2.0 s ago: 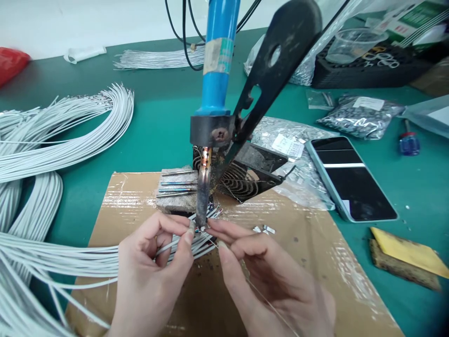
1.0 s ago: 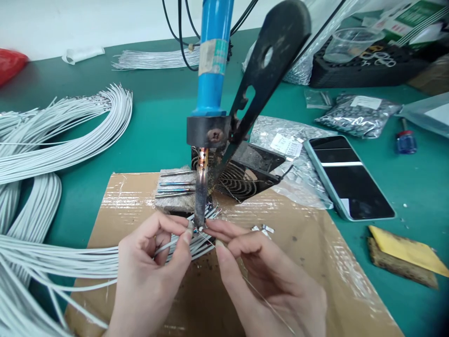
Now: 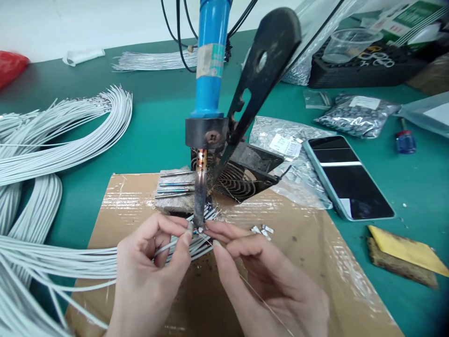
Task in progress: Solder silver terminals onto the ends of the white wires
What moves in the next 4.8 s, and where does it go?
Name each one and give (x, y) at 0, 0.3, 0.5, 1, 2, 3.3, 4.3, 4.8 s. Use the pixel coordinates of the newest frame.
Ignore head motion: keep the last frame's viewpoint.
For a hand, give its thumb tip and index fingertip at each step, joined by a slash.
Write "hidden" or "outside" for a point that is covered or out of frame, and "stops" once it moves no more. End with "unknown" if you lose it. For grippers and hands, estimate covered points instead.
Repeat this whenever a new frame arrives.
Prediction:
thin solder wire: (251, 287) (252, 288) (251, 287) (252, 288) (250, 286) (247, 289) (354, 286) (375, 310)
white wire: (163, 248) (164, 249) (164, 249) (164, 249) (165, 248) (164, 249) (137, 275) hidden
left hand: (186, 232)/(187, 240) (186, 232)/(187, 242) (189, 235)/(188, 243) (193, 236)/(188, 244) (184, 231)/(186, 240) (185, 231)/(186, 243) (144, 297)/(158, 295) (119, 282)/(131, 271)
right hand: (212, 243)/(219, 264) (213, 243)/(220, 263) (211, 241)/(220, 260) (211, 242)/(219, 260) (211, 243)/(217, 260) (211, 244)/(214, 257) (399, 281)/(322, 264) (373, 273)/(304, 263)

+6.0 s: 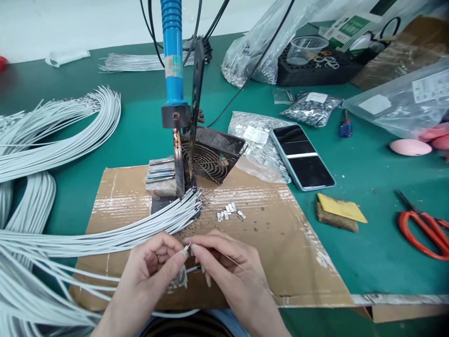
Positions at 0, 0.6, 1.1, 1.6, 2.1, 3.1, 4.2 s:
thin solder wire: (235, 263) (252, 279) (211, 254) (253, 288) (251, 275) (240, 285) (233, 291)
white wire: (161, 267) (161, 281) (162, 286) (158, 281) (154, 288) (158, 279) (163, 287)
small silver terminal: (192, 245) (195, 257) (199, 267) hidden hidden (191, 264) (194, 267)
left hand: (186, 248)/(184, 262) (187, 260)/(186, 285) (200, 268)/(186, 288) (187, 260)/(183, 282) (184, 263)/(179, 290) (190, 268)/(182, 283) (188, 266)/(188, 292)
right hand: (192, 245)/(183, 248) (204, 254)/(191, 249) (212, 266)/(198, 271) (203, 260)/(189, 255) (220, 255)/(207, 255) (192, 267)/(183, 268) (199, 268)/(189, 275)

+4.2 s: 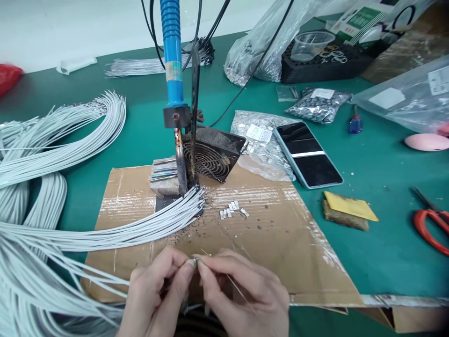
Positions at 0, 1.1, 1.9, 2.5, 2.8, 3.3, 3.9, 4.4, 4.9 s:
thin solder wire: (234, 285) (262, 270) (245, 275) (222, 250) (254, 273) (250, 269) (242, 267) (230, 249) (224, 242)
white wire: (167, 279) (164, 268) (163, 268) (162, 266) (165, 270) (168, 267) (168, 263) (166, 240) (164, 228)
small silver terminal: (197, 261) (211, 249) (198, 257) (204, 254) (204, 253) (199, 258) (200, 254) (195, 226) (189, 212)
left hand: (191, 260)/(191, 285) (190, 255)/(187, 262) (196, 257)/(187, 262) (196, 255)/(185, 261) (194, 262)/(189, 266) (197, 260)/(190, 268) (196, 256)/(191, 262) (186, 230)/(184, 237) (183, 220)/(181, 225)
right hand: (202, 263)/(192, 268) (208, 244)/(202, 244) (196, 259)/(193, 258) (219, 261)/(203, 253) (207, 249)/(202, 254) (200, 253)/(196, 249) (205, 247)/(195, 245) (223, 229)/(223, 249) (207, 221)/(209, 237)

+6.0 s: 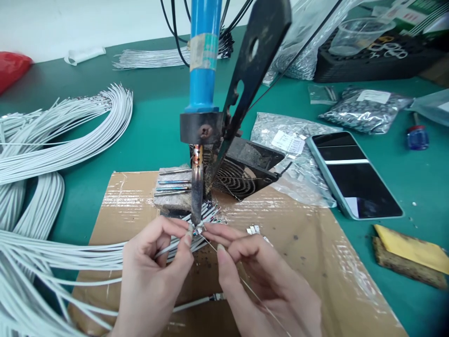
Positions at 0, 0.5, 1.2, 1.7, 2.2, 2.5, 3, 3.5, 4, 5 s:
left hand: (192, 237)/(189, 245) (189, 229)/(189, 235) (188, 227)/(188, 233) (189, 229)/(189, 234) (188, 228)/(186, 235) (186, 228)/(187, 234) (189, 229)/(189, 238) (187, 227)/(188, 238) (187, 230)/(185, 238) (189, 230)/(190, 241)
right hand: (220, 246)/(223, 270) (218, 243)/(222, 266) (216, 242)/(222, 267) (215, 243)/(221, 265) (212, 242)/(219, 264) (215, 242)/(219, 264) (211, 242)/(218, 263) (213, 241)/(219, 263) (212, 240)/(218, 260) (211, 241)/(216, 258)

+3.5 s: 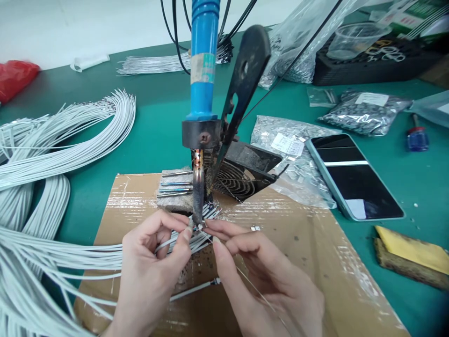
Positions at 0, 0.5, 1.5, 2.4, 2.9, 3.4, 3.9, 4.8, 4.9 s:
thin solder wire: (250, 283) (249, 281) (248, 279) (243, 281) (261, 301) (265, 329) (266, 332) (345, 303) (356, 316)
white wire: (164, 244) (164, 244) (165, 245) (165, 246) (170, 276) outside outside (166, 293) (173, 280)
small silver terminal: (200, 227) (199, 227) (201, 228) (200, 229) (207, 253) (207, 280) (206, 284) (212, 248) hidden
left hand: (189, 228)/(190, 237) (189, 230)/(187, 238) (191, 230)/(192, 241) (188, 234)/(190, 242) (195, 257)/(195, 265) (199, 290)/(194, 296) (194, 296)/(194, 301) (140, 264)/(147, 262) (140, 263)/(143, 259)
right hand: (214, 240)/(220, 262) (213, 240)/(219, 259) (212, 241)/(218, 256) (211, 243)/(212, 258) (225, 246)/(218, 261) (216, 265)/(216, 289) (213, 268)/(215, 296) (377, 274)/(292, 265) (318, 257)/(278, 257)

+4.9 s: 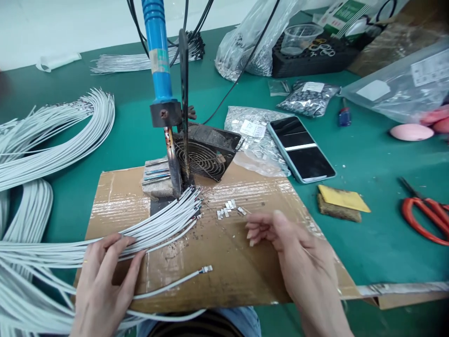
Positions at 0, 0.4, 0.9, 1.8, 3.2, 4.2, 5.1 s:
thin solder wire: (298, 245) (293, 264) (304, 250) (243, 279) (243, 281) (240, 278) (246, 290)
white wire: hidden hidden (195, 313) (162, 271) (158, 276) (160, 279) (160, 288)
small silver terminal: (241, 211) (240, 210) (254, 219) (190, 258) (187, 261) (189, 264) (191, 276)
left hand: (134, 248)/(136, 243) (125, 261)/(130, 259) (209, 312)/outside (194, 256)/(185, 274) (186, 258)/(177, 283) (192, 261)/(180, 282) (194, 269)/(179, 294)
right hand: (273, 210)/(249, 219) (242, 209)/(239, 209) (256, 211)/(254, 214) (193, 257)/(183, 257) (190, 262)/(178, 264) (188, 261)/(179, 258) (190, 274)/(185, 289)

